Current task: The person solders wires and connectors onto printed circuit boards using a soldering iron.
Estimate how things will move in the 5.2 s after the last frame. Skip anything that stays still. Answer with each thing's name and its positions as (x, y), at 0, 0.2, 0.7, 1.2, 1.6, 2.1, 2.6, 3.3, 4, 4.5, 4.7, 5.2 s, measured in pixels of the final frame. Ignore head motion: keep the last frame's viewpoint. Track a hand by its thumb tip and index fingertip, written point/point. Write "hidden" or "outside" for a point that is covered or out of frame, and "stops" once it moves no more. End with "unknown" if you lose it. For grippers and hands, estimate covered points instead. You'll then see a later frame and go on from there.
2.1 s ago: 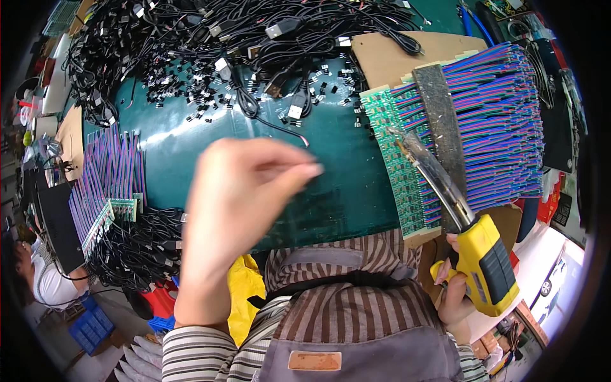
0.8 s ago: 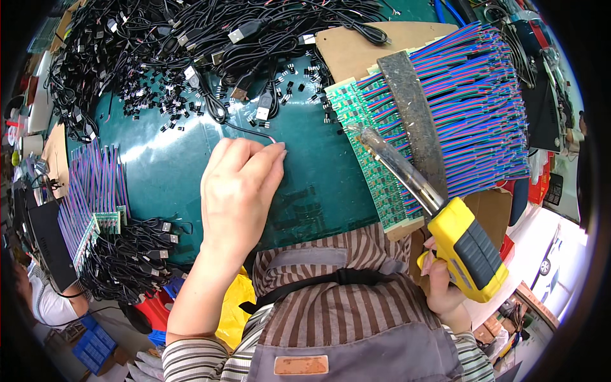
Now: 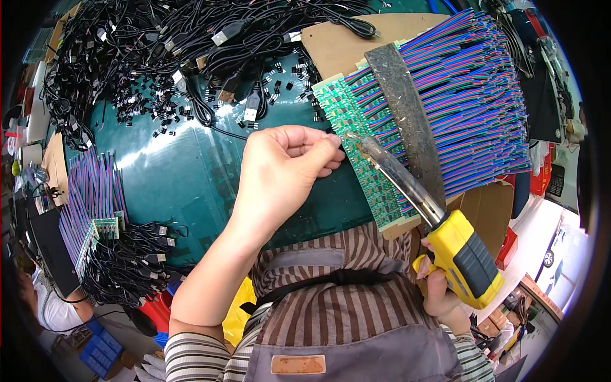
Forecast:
yellow soldering gun: (447, 234) (447, 234) (446, 235) (447, 239) (460, 232) (459, 226) (456, 229) (445, 235) (438, 239) (439, 242) (441, 242) (442, 238)
small black three-pin component: hidden hidden hidden hidden hidden (178, 132) (338, 154) (339, 152) stops
left hand: (334, 134)/(335, 143) (333, 133)/(333, 142) (332, 135)/(334, 141) (333, 135)/(333, 140) (333, 140)/(333, 140) (174, 134)/(166, 131) (335, 156)/(334, 145) (334, 153)/(332, 153) (333, 143)/(336, 150) (336, 143)/(335, 149) stops
right hand: (420, 272)/(419, 257) (419, 271)/(419, 256) (417, 273)/(420, 255) (418, 274)/(421, 261) (434, 276)/(443, 233) (434, 268)/(439, 230) (432, 266)/(441, 227) (417, 274)/(419, 254) (411, 276)/(415, 264) (413, 276)/(420, 259) (414, 276)/(421, 259) (416, 271)/(419, 256)

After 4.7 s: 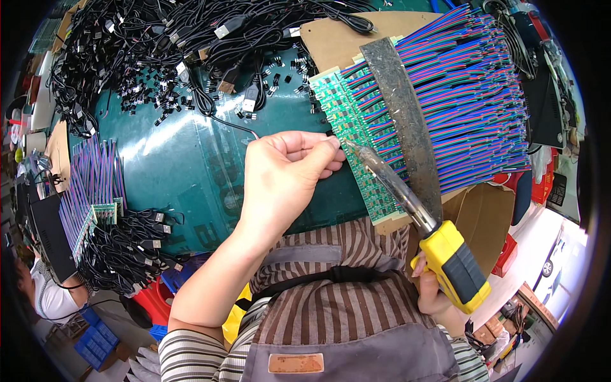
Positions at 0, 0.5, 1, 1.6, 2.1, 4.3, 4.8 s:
yellow soldering gun: (438, 242) (440, 237) (441, 241) (454, 241) (485, 231) (549, 287) (443, 239)
small black three-pin component: (339, 141) (340, 143) (340, 142) (337, 142) (339, 145) hidden (331, 132)
right hand: (410, 276)/(418, 258) (412, 271)/(415, 255) (413, 273)/(418, 260) (425, 269)/(424, 260) (464, 273)/(462, 236) unknown

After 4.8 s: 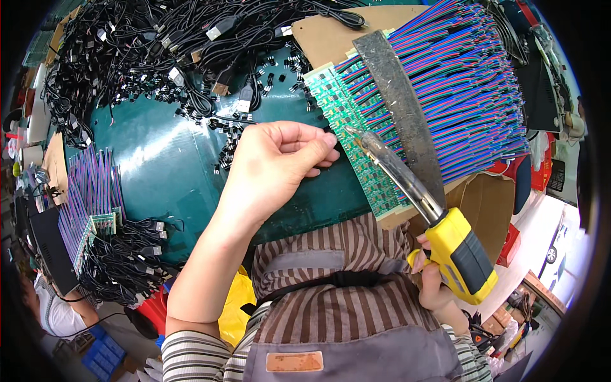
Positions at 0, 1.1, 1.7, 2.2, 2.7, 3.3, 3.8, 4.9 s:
yellow soldering gun: (447, 232) (447, 242) (458, 239) (459, 236) (458, 234) (462, 229) (460, 229) (448, 244)
small black three-pin component: hidden hidden hidden hidden hidden hidden (263, 134) (341, 150)
left hand: (335, 136)/(331, 142) (336, 140)/(331, 141) (336, 139)/(331, 141) (334, 138)/(330, 141) (331, 137)/(327, 140) (243, 142)/(227, 135) (260, 141)/(250, 135) (333, 145)/(329, 150)
right hand: (415, 265)/(417, 251) (413, 275)/(420, 258) (427, 266)/(423, 261) (429, 264)/(423, 260) (433, 268)/(428, 249) (438, 269)/(435, 229) (434, 273)/(433, 230) (420, 270)/(420, 260)

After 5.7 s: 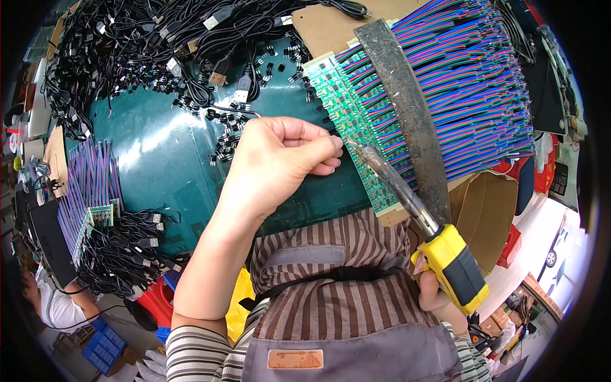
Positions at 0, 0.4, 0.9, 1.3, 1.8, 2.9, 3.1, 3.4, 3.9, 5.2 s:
yellow soldering gun: (440, 244) (446, 247) (459, 241) (457, 239) (455, 240) (453, 243) (449, 246) (451, 245) (438, 246) (449, 251)
small black three-pin component: hidden hidden hidden hidden (249, 122) (343, 152) (342, 153) (344, 152) stops
left hand: (339, 139)/(332, 143) (339, 138)/(331, 142) (314, 148)/(307, 144) (243, 131)/(227, 125) (244, 131)/(236, 121) (337, 157)/(330, 144) (337, 161)/(332, 152) (338, 156)/(335, 150) (336, 149)/(331, 150) (340, 151)/(335, 151)
right hand: (411, 273)/(418, 256) (415, 274)/(418, 261) (434, 267)/(427, 267) (432, 265)/(425, 263) (429, 266)/(423, 260) (423, 270)/(421, 259) (419, 275)/(418, 259) (419, 275)/(416, 259) (409, 278)/(413, 257) (421, 274)/(420, 259)

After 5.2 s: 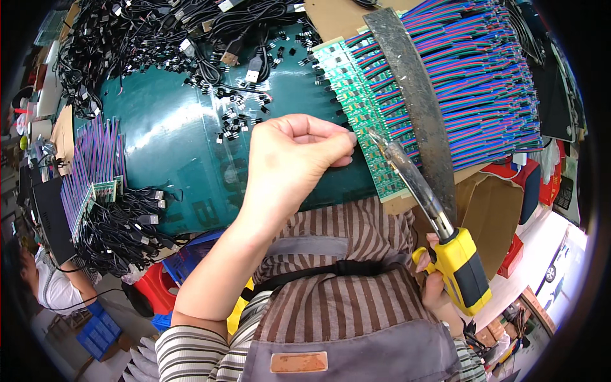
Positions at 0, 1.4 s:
left hand: (348, 136)/(343, 136) (354, 146)/(350, 149)

